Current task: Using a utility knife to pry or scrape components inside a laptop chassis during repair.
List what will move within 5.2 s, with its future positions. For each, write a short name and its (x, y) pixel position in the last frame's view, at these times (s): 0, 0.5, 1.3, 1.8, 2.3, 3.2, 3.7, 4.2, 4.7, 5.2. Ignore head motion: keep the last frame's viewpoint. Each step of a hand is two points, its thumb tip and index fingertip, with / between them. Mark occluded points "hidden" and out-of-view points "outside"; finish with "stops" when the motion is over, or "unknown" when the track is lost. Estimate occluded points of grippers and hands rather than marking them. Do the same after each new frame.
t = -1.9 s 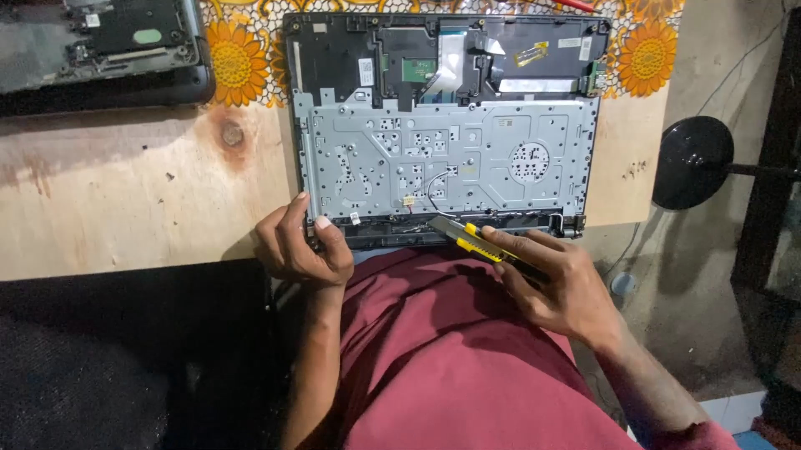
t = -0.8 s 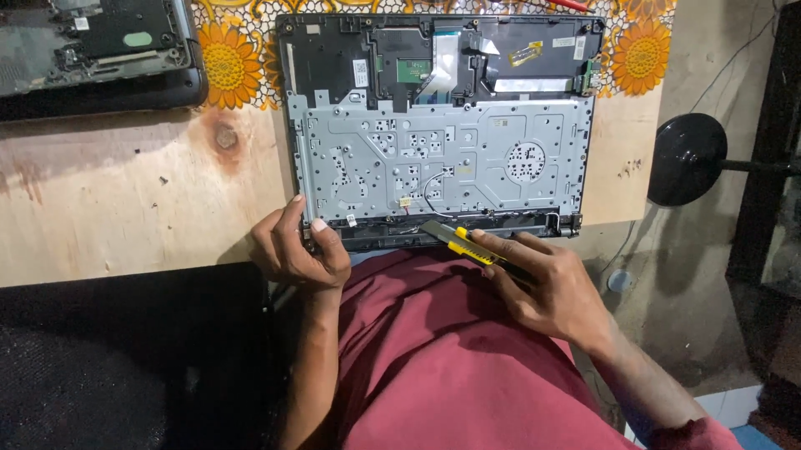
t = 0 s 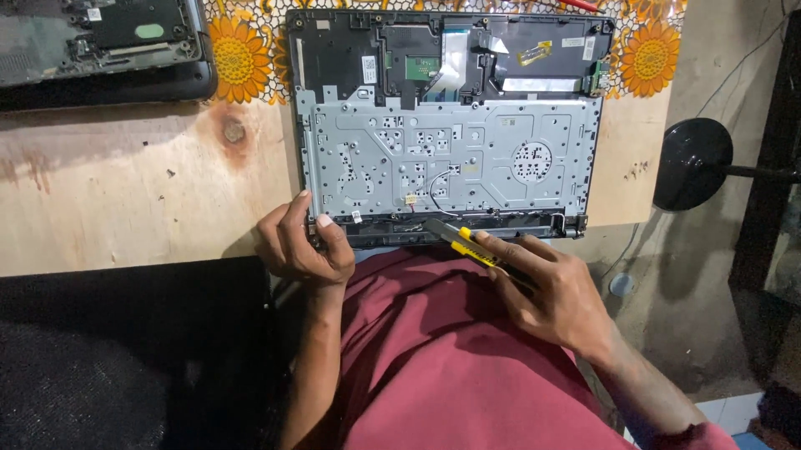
left hand: (326, 220)/(310, 192) (324, 221)/(310, 195) (326, 218)/(311, 193) (414, 235)/(418, 247) (420, 253)/(419, 261) (239, 251)/(233, 220) (406, 239)/(343, 176) (407, 237)/(340, 169) stops
right hand: (492, 276)/(474, 244) (494, 274)/(471, 241) (498, 269)/(478, 237) (519, 260)/(491, 237) (512, 267)/(481, 238) (504, 271)/(477, 236) (501, 272)/(470, 241) (496, 269)/(466, 239) (505, 272)/(475, 241) (498, 276)/(468, 243)

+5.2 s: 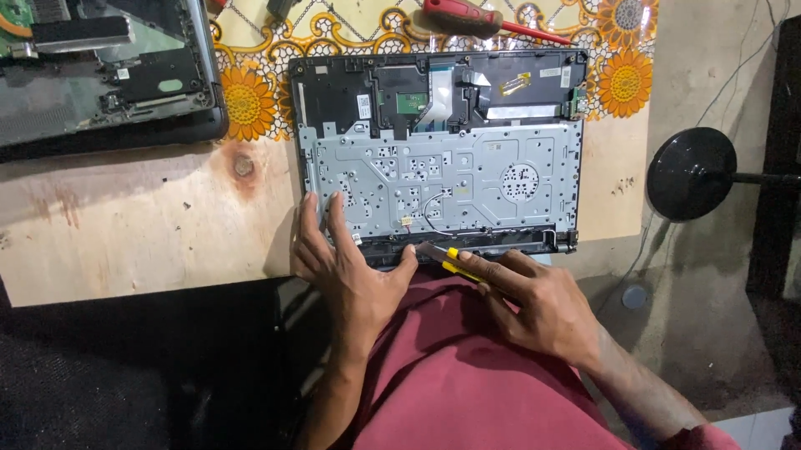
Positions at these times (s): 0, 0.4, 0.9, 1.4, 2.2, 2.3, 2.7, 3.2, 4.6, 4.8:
yellow and black utility knife: (471, 266) (475, 265) (470, 264) (469, 264) (478, 263) (478, 263) (466, 267) (488, 260) stops
right hand: (489, 289)/(459, 259) (491, 290)/(465, 259) (488, 286)/(461, 255) (488, 282)/(458, 253) (495, 280)/(468, 251) (494, 280)/(466, 252) (482, 284)/(455, 257) (498, 282)/(485, 247) (501, 272)/(492, 240) (500, 274)/(488, 243)

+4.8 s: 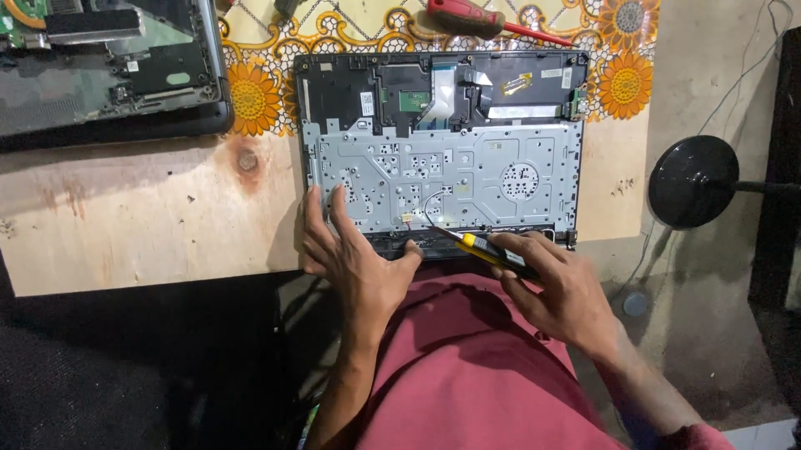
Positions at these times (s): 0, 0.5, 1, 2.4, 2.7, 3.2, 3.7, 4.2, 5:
yellow and black utility knife: (491, 252) (497, 256) (508, 261) (496, 249) (530, 159) outside outside outside outside
left hand: (408, 252)/(340, 185) (405, 250)/(342, 187) (385, 249)/(341, 189) (400, 252)/(347, 185) (404, 251)/(345, 186) (403, 250)/(345, 196) (392, 248)/(353, 197) (395, 247)/(355, 190) (399, 251)/(348, 167)
right hand: (498, 271)/(486, 240) (506, 270)/(489, 243) (510, 273)/(502, 248) (496, 263)/(490, 238) (521, 181)/(525, 150) outside outside (542, 80)/(549, 50) (546, 151)/(553, 124)

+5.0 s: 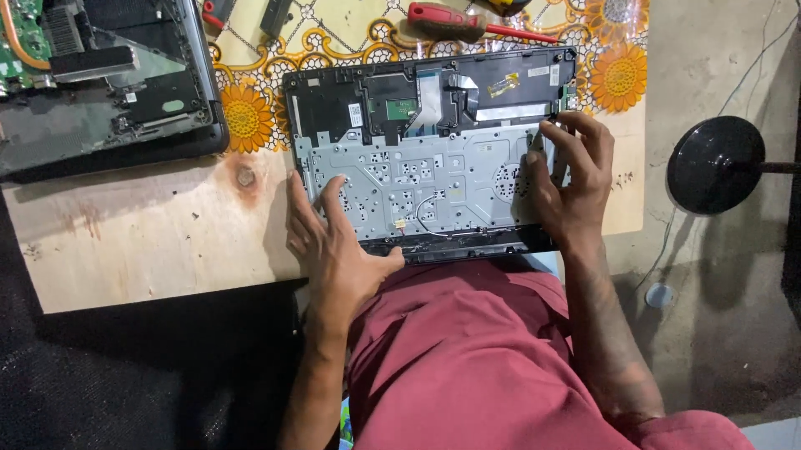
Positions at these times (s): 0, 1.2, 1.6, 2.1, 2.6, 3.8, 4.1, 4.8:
left hand: (394, 257)/(339, 178) (390, 256)/(343, 180) (390, 254)/(343, 182) (378, 259)/(343, 183) (386, 257)/(348, 185) (377, 257)/(352, 191) (392, 259)/(353, 189) (391, 255)/(358, 188)

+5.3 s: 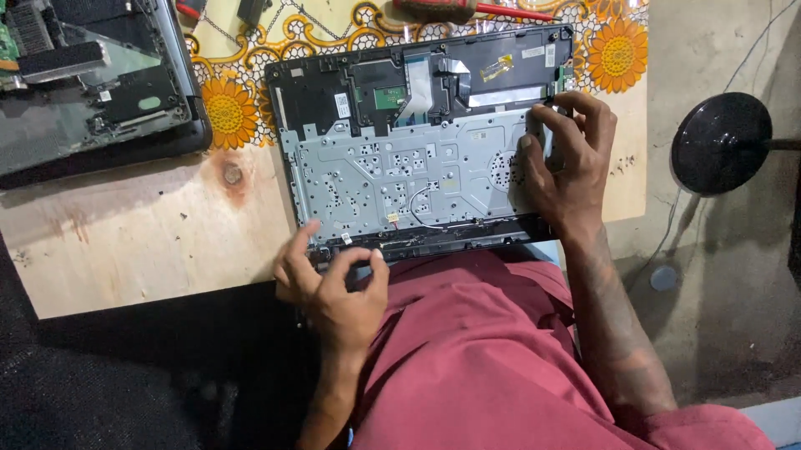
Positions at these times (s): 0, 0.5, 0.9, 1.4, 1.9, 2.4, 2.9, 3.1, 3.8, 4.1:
left hand: (372, 258)/(367, 263) (386, 248)/(388, 250) (384, 251)/(381, 252) (386, 251)/(384, 252) (382, 252)/(379, 258) (387, 250)/(387, 252) (378, 252)/(377, 257) (376, 258)/(375, 251) (383, 250)/(379, 254) (377, 252)/(371, 258)

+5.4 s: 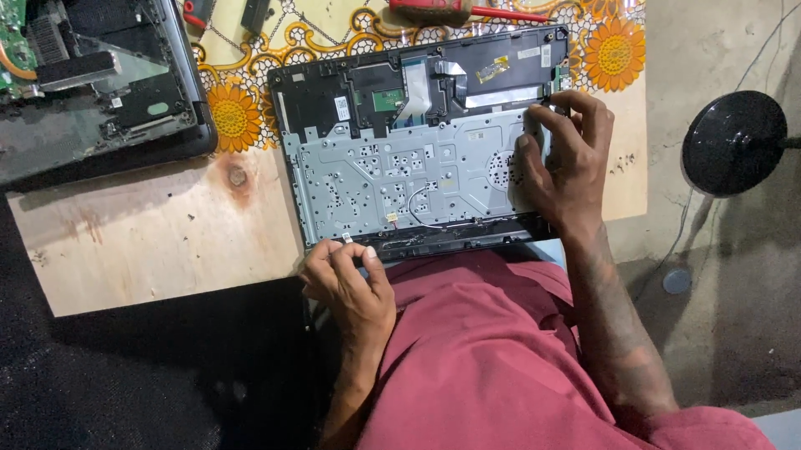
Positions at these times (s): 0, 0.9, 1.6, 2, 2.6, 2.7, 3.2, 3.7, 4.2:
left hand: (366, 252)/(364, 257) (297, 342)/(296, 335) (276, 312)/(277, 309) (312, 232)/(295, 220) (302, 219)/(293, 199) (302, 219)/(294, 197) (299, 219)/(293, 197) (296, 220)/(287, 199) (294, 221)/(285, 199)
right hand: (530, 133)/(527, 112) (527, 130)/(532, 109) (428, 249)/(432, 248) (390, 244)/(390, 236) (377, 239)/(379, 217) (377, 240)/(377, 219) (382, 241)/(379, 219) stops

